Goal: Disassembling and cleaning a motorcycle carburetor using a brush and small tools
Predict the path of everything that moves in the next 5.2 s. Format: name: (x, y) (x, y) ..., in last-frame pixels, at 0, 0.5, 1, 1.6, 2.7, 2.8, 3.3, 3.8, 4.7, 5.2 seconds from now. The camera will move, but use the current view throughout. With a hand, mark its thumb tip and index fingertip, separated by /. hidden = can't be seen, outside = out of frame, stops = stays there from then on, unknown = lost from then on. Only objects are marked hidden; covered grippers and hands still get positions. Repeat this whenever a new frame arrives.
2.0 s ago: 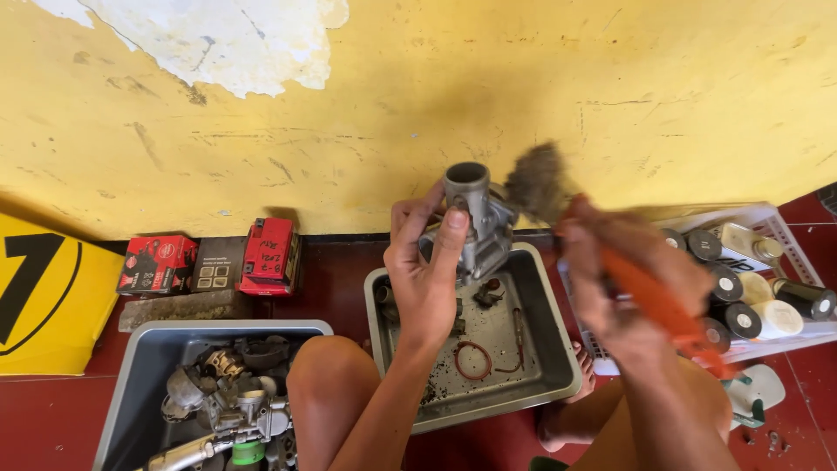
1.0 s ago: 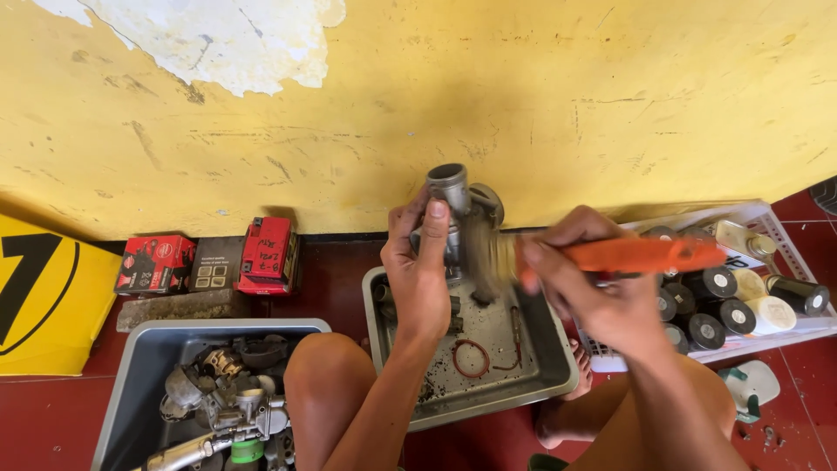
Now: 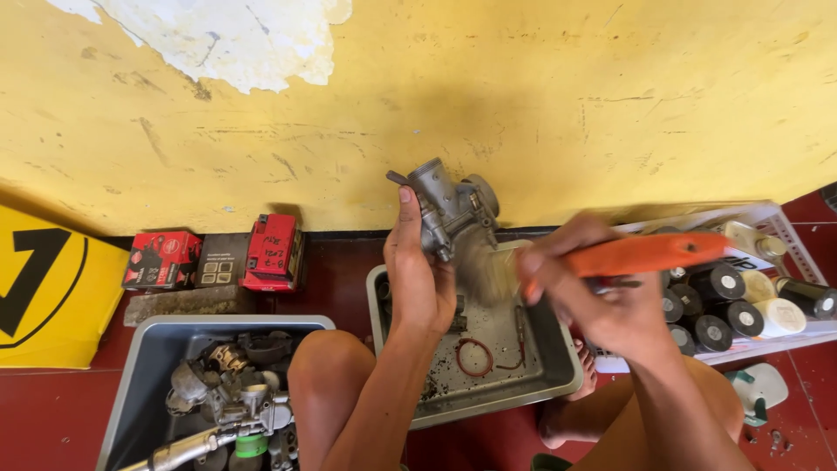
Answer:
silver carburetor body: (451, 209) (453, 208) (444, 224) (440, 223) (443, 204) (435, 206) (451, 213) (463, 220) (433, 208) (424, 204)
orange-handled paintbrush: (595, 259) (600, 246) (610, 258) (605, 252) (608, 255) (572, 280) (645, 244) (633, 250) (542, 271) (591, 247)
left hand: (407, 192)/(448, 186) (425, 201)/(440, 199) (446, 207)/(418, 196) (447, 204)/(434, 200) (452, 212)/(420, 185) (438, 205)/(413, 188) (442, 208)/(425, 220) (450, 209)/(439, 221) (415, 197)/(402, 212) (407, 196)/(390, 209)
right hand: (533, 262)/(533, 265) (566, 240)/(565, 251) (549, 269)/(555, 264) (547, 254)/(549, 252) (564, 217)/(583, 232) (509, 262)/(517, 268) (596, 218)/(608, 220) (579, 242)/(585, 243) (488, 264)/(491, 246) (537, 230)/(545, 220)

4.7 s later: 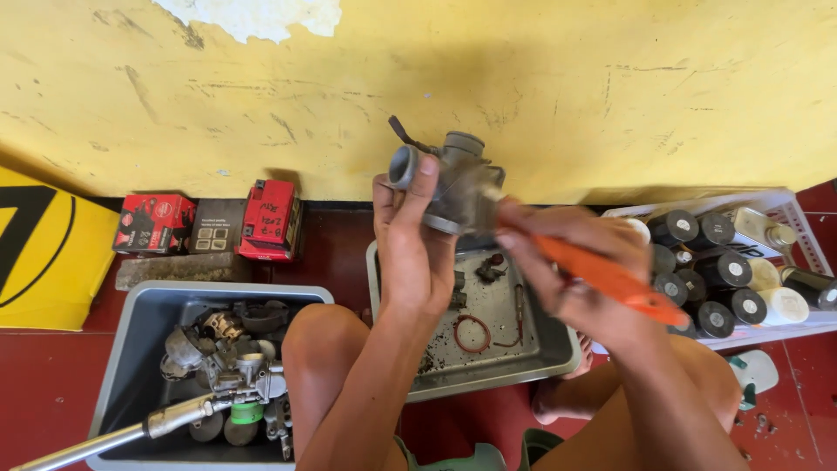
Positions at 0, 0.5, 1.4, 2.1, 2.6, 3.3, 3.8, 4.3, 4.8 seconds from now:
silver carburetor body: (447, 181) (437, 175) (438, 174) (444, 200) (379, 203) (445, 219) (452, 219) (469, 231) (491, 246)
orange-handled paintbrush: (565, 254) (621, 230) (650, 208) (656, 209) (590, 226) (655, 192) (657, 195) (670, 218) (692, 203)
small red screwdriver: hidden hidden (697, 240) hidden hidden hidden (758, 187) (743, 228) (709, 264)
left hand: (428, 167)/(413, 183) (419, 165)/(399, 179) (395, 165)/(409, 149) (404, 169)/(423, 168) (371, 188)/(418, 186) (423, 194)/(472, 197) (421, 193)/(468, 176) (438, 182)/(503, 186) (419, 170)/(503, 211)
right hand: (505, 244)/(510, 224) (562, 209)/(571, 199) (612, 180)/(615, 188) (620, 180)/(618, 191) (542, 229)/(549, 237) (614, 169)/(611, 179) (650, 175)/(652, 189) (607, 206)/(625, 220) (634, 183)/(637, 199)

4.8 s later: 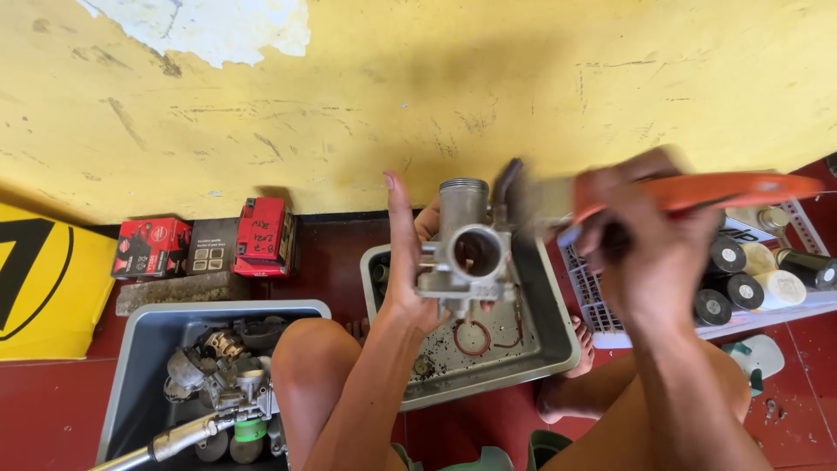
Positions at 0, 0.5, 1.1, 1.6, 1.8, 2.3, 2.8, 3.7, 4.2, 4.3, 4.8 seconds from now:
silver carburetor body: (469, 249) (490, 251) (495, 259) (496, 263) (487, 259) (505, 268) (492, 268) (440, 222) (458, 219) stops
orange-handled paintbrush: (654, 195) (641, 243) (592, 264) (614, 249) (648, 251) (650, 226) (670, 201) (594, 217) (643, 216) (624, 229) (660, 198)
small red screwdriver: (673, 254) (651, 285) (583, 307) (624, 289) (641, 282) (687, 263) hidden hidden hidden hidden (739, 227)
left hand: (393, 180)/(479, 214) (432, 224)/(437, 269) (468, 243)/(493, 218) (462, 219)/(450, 261) (466, 213)/(483, 226) (503, 231)/(513, 231) (459, 226)/(489, 241) (397, 175)/(444, 147) (440, 220)/(478, 210) (445, 222)/(467, 225) (414, 207)/(473, 171)
right hand: (598, 179)/(602, 194) (560, 231)/(572, 227) (537, 240)/(549, 231) (551, 232)/(566, 226) (575, 254)/(578, 238) (581, 220)/(593, 216) (638, 184)/(634, 195) (545, 202)/(560, 192) (612, 186)/(628, 192) (578, 217)/(563, 207) (631, 187)/(643, 178)

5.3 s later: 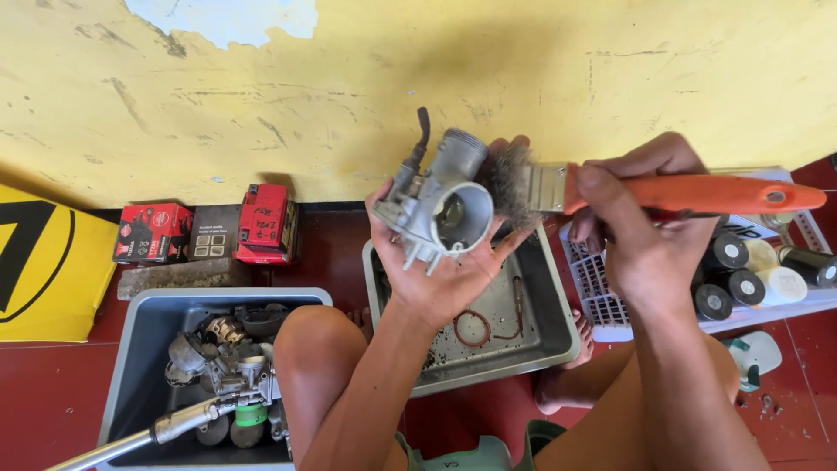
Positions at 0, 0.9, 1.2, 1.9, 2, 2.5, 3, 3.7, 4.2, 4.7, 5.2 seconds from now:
silver carburetor body: (438, 204) (422, 206) (421, 208) (422, 182) (424, 185) (440, 200) (442, 192) (422, 194) (397, 195) (392, 200) (448, 266)
orange-handled paintbrush: (650, 192) (618, 200) (665, 197) (658, 194) (611, 224) (566, 235) (606, 237) (613, 230) (518, 263) (491, 277) (559, 220)
left hand: (390, 183)/(485, 143) (373, 187)/(475, 132) (378, 189)/(486, 138) (378, 178)/(439, 143) (382, 172)/(423, 145) (421, 174)/(414, 193) (397, 169)/(432, 166) (377, 173)/(417, 167) (352, 175)/(385, 168) (352, 175)/(373, 179) (444, 304)/(415, 128)
right hand: (587, 170)/(611, 182) (555, 194)/(571, 205) (620, 174)/(628, 186) (623, 165)/(631, 171) (567, 206)/(590, 163) (515, 224)/(513, 197) (557, 201)/(553, 193) (550, 219)/(546, 223) (527, 282)/(528, 281) (495, 301)/(512, 296) (511, 246)/(526, 258)

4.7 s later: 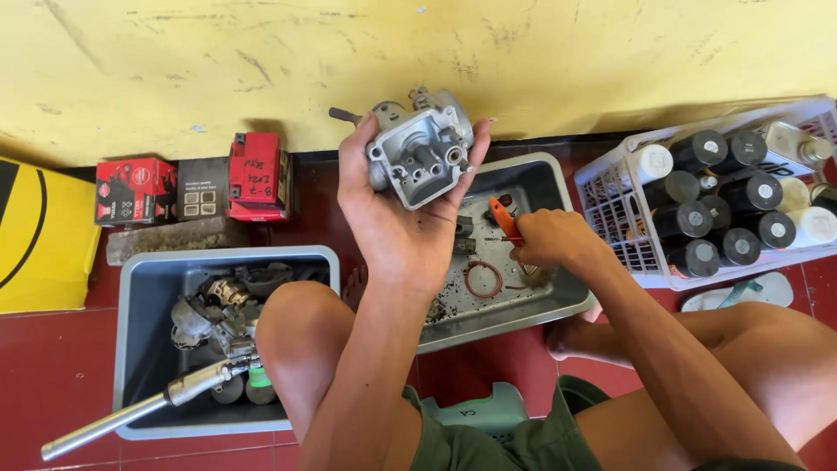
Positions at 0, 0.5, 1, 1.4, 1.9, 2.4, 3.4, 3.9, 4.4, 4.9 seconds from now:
silver carburetor body: (418, 150) (512, 238) (557, 194) (526, 172) (552, 176) (522, 170) (570, 208) (525, 168) (488, 185) (520, 194)
orange-handled paintbrush: (511, 229) (608, 166) (809, 117) (718, 205) (705, 197) (756, 188) (744, 165) (804, 143) (773, 138) (768, 136)
left hand: (369, 120)/(393, 124) (508, 286)/(457, 50) (557, 235)/(535, 142) (504, 174)/(468, 127) (479, 163)/(468, 128) (491, 160)/(485, 153) (544, 190)/(514, 147) (457, 147)/(455, 156) (427, 148)/(437, 154) (453, 141)/(410, 101)
right hand: (516, 255)/(534, 249) (551, 198)/(563, 210) (814, 145)/outside (655, 205)/(658, 185) (628, 188)/(631, 158) (701, 185)/(705, 199) (669, 161)/(676, 157) (725, 121)/(732, 125) (695, 131)/(705, 130) (694, 129)/(703, 131)

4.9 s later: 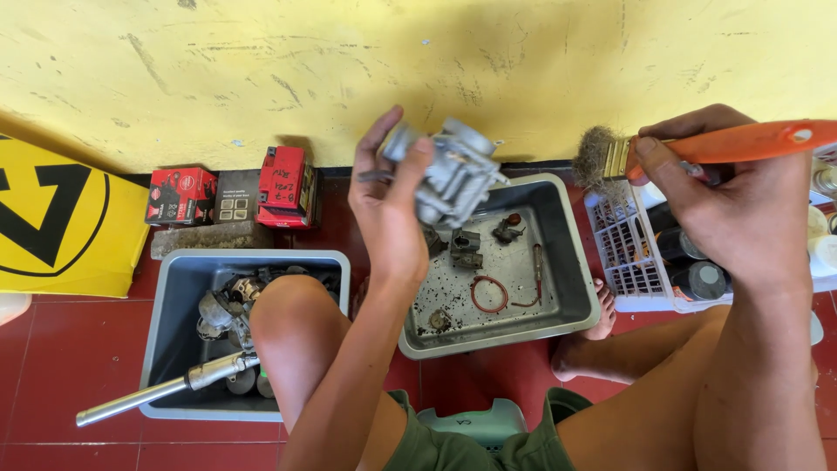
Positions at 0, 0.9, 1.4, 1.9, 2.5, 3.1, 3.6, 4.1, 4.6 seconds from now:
silver carburetor body: (449, 173) (308, 152) (192, 327) (155, 382) (149, 360) (159, 364) (178, 370) hidden hidden
orange-handled paintbrush: (706, 147) (707, 151) (550, 204) (161, 345) (239, 358) (233, 341) (464, 172) (576, 205) (570, 220)
small red screwdriver: hidden hidden hidden (163, 327) hidden hidden hidden (569, 222) (568, 234)
left hand: (427, 144)/(397, 113) (332, 142)/(261, 95) (219, 322)/(183, 310) (195, 370)/(157, 356) (182, 348)/(158, 345) (193, 332)/(144, 329) (478, 192)/(454, 181) (490, 247)/(477, 226) (484, 241)/(481, 228)
right hand: (643, 141)/(651, 142) (645, 150)/(650, 155) (502, 205)/(502, 188) (131, 361)/(140, 350) (228, 378)/(216, 363) (214, 360)/(207, 348) (465, 132)/(484, 167) (583, 226)/(598, 231) (589, 241)/(605, 243)

